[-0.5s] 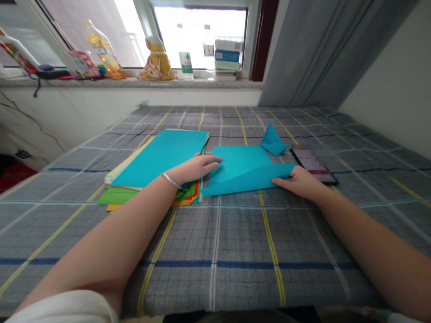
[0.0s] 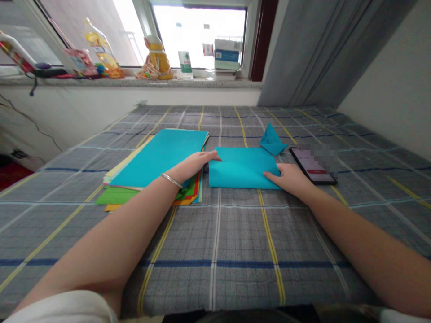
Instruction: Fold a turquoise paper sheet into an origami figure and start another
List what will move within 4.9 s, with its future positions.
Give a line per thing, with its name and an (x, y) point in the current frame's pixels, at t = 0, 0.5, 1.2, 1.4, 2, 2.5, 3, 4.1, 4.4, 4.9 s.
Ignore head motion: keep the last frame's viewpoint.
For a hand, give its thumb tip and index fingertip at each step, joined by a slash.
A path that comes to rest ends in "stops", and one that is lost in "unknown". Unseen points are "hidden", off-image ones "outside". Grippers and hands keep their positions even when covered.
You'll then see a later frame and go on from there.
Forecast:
turquoise paper sheet: (244, 168) (244, 167) (245, 167) (246, 169) (246, 174) (248, 173) (249, 174) (250, 176) (251, 177) (254, 178)
left hand: (220, 151)/(222, 162) (216, 145)/(221, 155) (224, 167)/(216, 152) (223, 164)/(215, 148) (229, 172)/(226, 155) (228, 166)/(225, 166) (226, 162)/(223, 153) (224, 159)/(223, 152) (223, 158)/(223, 153) (226, 162)/(226, 155)
right hand: (263, 173)/(274, 180) (264, 169)/(271, 172) (266, 163)/(269, 165) (266, 169)/(265, 166) (266, 175)/(266, 176) (270, 169)/(275, 167) (273, 167)/(273, 149) (275, 162)/(276, 154) (277, 161)/(277, 153) (279, 160)/(279, 155)

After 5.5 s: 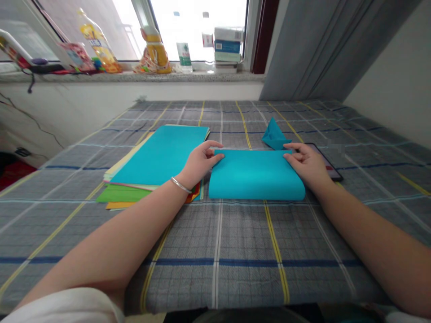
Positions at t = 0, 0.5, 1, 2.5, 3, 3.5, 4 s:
turquoise paper sheet: (255, 174) (255, 174) (252, 171) (252, 171) (254, 170) (253, 168) (251, 166)
right hand: (284, 156)/(282, 149) (281, 156)/(280, 153) (274, 156)/(271, 155) (272, 155)/(269, 154) (275, 152)/(272, 149) (276, 151)/(272, 147) (272, 151)/(269, 150)

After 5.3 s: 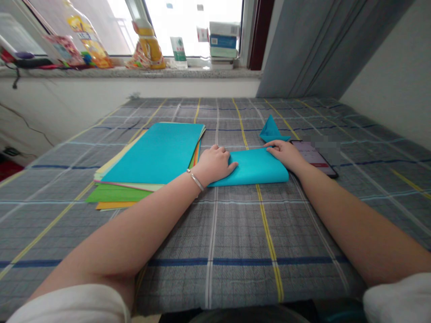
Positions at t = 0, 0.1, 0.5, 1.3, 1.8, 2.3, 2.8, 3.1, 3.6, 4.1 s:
left hand: (237, 164)/(227, 159) (242, 167)/(228, 158) (247, 170)/(238, 154) (251, 176)/(245, 157) unknown
right hand: (267, 150)/(263, 148) (267, 150)/(263, 149) (267, 150)/(263, 149) (267, 149)/(263, 148) (269, 150)/(265, 145) (251, 177)/(254, 171) (249, 185)/(246, 162) (250, 189)/(246, 161) (255, 190)/(250, 161) (270, 190)/(263, 159)

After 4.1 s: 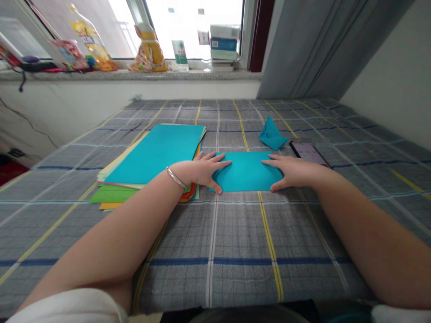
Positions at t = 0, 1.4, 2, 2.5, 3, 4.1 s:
turquoise paper sheet: (244, 171) (244, 170) (244, 165) (245, 159) (244, 156) (239, 152)
right hand: (270, 191)/(263, 160) (266, 192)/(253, 172) (256, 180)/(248, 179) (253, 167)/(250, 167) (250, 170)/(250, 173) (274, 161)/(270, 161)

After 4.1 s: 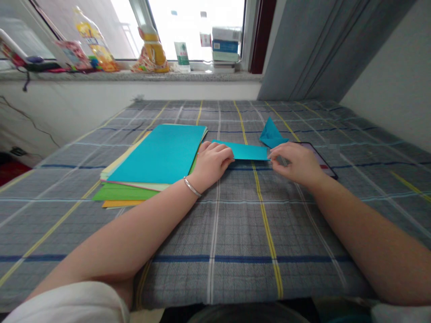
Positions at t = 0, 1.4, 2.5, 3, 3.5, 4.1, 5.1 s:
turquoise paper sheet: (240, 152) (247, 158) (247, 160) (247, 162) (248, 164) (251, 165) (249, 169)
left hand: (233, 158)/(231, 161) (240, 167)/(234, 167) (218, 163)/(215, 164) (214, 173)/(210, 173) (232, 172)/(231, 161) (229, 168)/(223, 155) (227, 176)/(216, 167)
right hand: (274, 161)/(271, 161) (256, 168)/(254, 170) (259, 174)/(256, 175) (259, 177)/(257, 178) (269, 183)/(256, 172) (282, 166)/(270, 164) (277, 172)/(271, 174)

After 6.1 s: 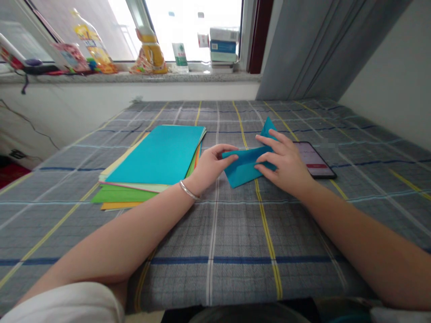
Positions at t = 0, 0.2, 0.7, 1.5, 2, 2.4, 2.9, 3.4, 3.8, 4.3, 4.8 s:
turquoise paper sheet: (246, 167) (248, 169) (252, 168) (251, 168) (266, 153) (261, 162) (255, 164) (246, 159) (249, 159) (251, 163) (246, 166)
left hand: (239, 157)/(238, 151) (242, 158)/(243, 154) (245, 164)/(248, 157) (239, 157)/(236, 168) (244, 167)/(246, 166) (240, 157)/(238, 153) (234, 151)/(232, 152) (226, 147)/(223, 138) (226, 148)/(225, 141) (230, 151)/(228, 146) (223, 150)/(223, 148)
right hand: (257, 165)/(257, 167) (255, 163)/(254, 165) (258, 158)/(260, 160) (257, 160)/(254, 155) (277, 144)/(275, 144) (269, 151)/(267, 151) (266, 154)/(263, 145) (263, 155)/(275, 148) (264, 153)/(273, 151) (266, 152)/(273, 149) (263, 158)/(260, 151)

